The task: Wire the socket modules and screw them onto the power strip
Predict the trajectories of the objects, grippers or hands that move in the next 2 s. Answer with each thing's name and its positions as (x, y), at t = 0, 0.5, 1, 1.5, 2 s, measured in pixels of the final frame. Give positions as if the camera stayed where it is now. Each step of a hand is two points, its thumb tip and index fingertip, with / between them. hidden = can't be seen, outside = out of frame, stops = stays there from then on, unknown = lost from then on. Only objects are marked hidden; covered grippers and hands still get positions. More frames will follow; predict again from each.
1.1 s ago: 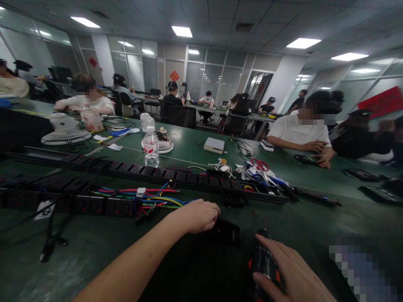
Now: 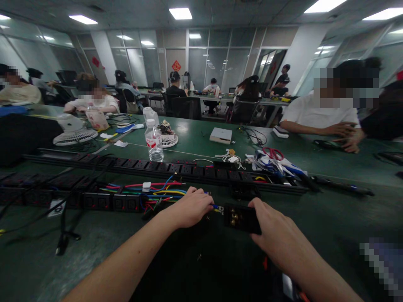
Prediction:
black socket module with brass terminals: (242, 219) (247, 220) (239, 218) (234, 222) (228, 222)
right hand: (259, 232)/(250, 211) (262, 235)/(252, 214) (251, 236)/(245, 214) (246, 241)/(241, 217) (244, 237)/(236, 212)

